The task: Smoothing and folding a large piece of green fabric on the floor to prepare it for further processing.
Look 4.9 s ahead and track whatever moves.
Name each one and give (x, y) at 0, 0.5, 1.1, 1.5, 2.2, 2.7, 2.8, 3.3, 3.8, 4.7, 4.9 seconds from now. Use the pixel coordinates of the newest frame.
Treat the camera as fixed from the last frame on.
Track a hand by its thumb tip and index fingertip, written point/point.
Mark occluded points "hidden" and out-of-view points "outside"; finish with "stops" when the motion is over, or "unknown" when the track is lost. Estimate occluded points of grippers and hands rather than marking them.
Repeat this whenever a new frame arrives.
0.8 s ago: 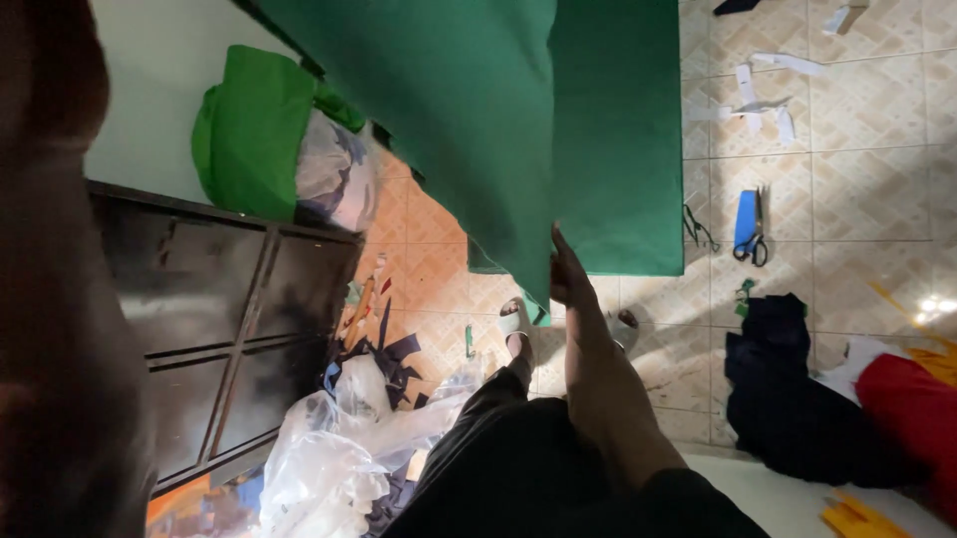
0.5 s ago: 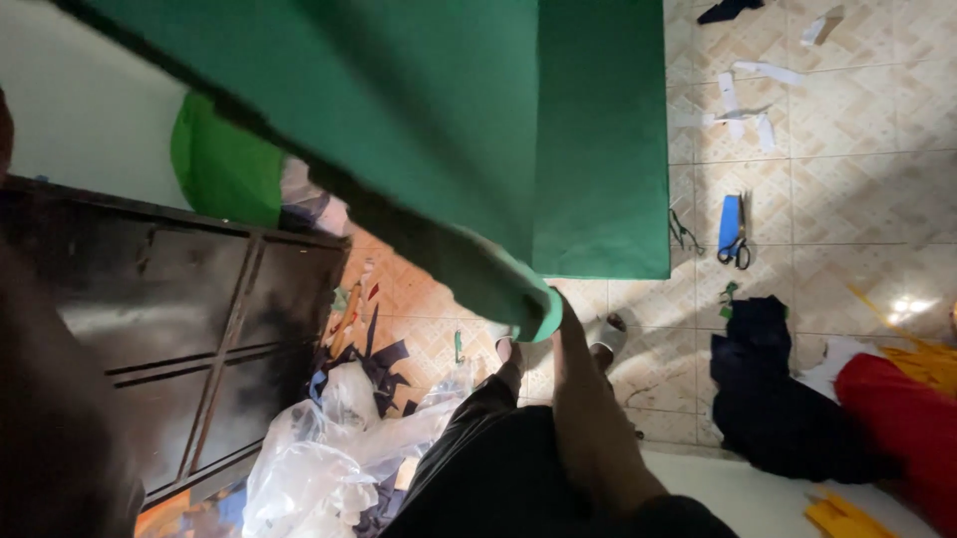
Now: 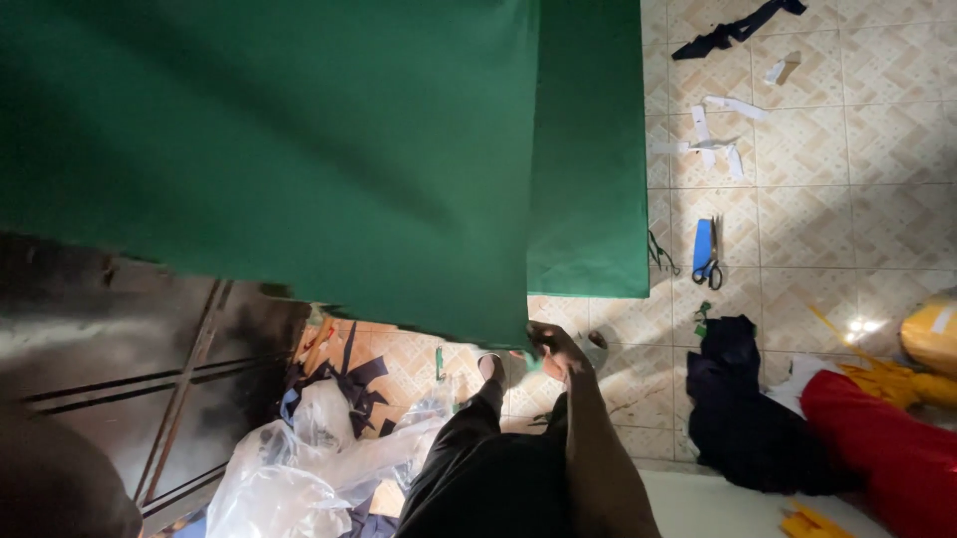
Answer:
large dark green fabric sheet: (292, 149) (405, 100) (527, 153) (531, 183) (532, 206) (529, 218) (528, 220) (529, 240) (533, 248) (536, 260) (535, 257)
right hand: (518, 334)/(511, 321) (677, 220)/(666, 239) (671, 232)/(669, 238) (646, 247)/(646, 252) (643, 262)/(641, 272) (633, 272)/(638, 275) (633, 272)/(639, 276) (634, 276)/(642, 279) (636, 286)/(642, 286) (636, 281)/(643, 284) (652, 279)/(655, 284)

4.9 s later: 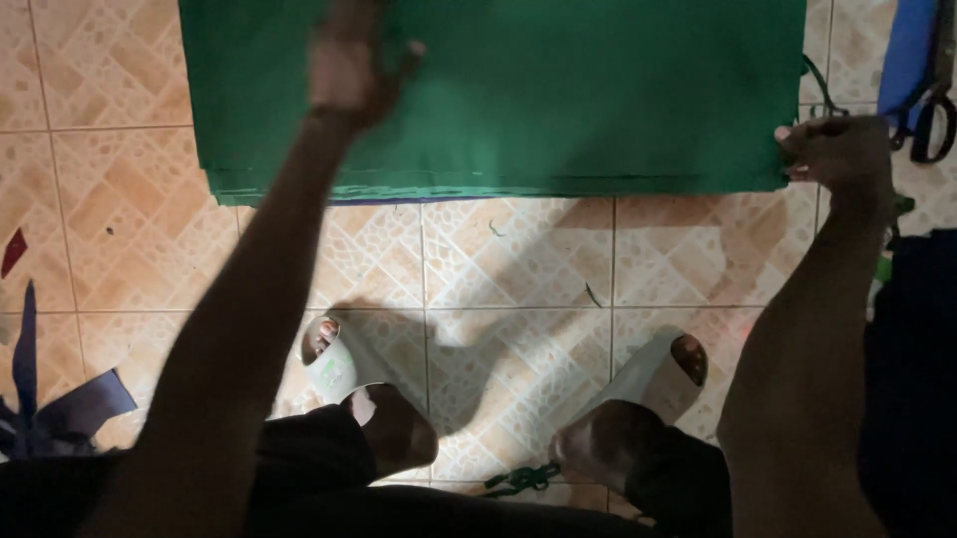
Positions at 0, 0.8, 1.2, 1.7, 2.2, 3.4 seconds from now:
left hand: (412, 47)/outside (209, 121)/(200, 171) (217, 132)/(203, 165) (227, 157)/(209, 173) (227, 162)/(212, 180) (220, 166)/(205, 182)
right hand: (792, 129)/(797, 143) (762, 128)/(784, 131) (778, 122)/(790, 128) stops

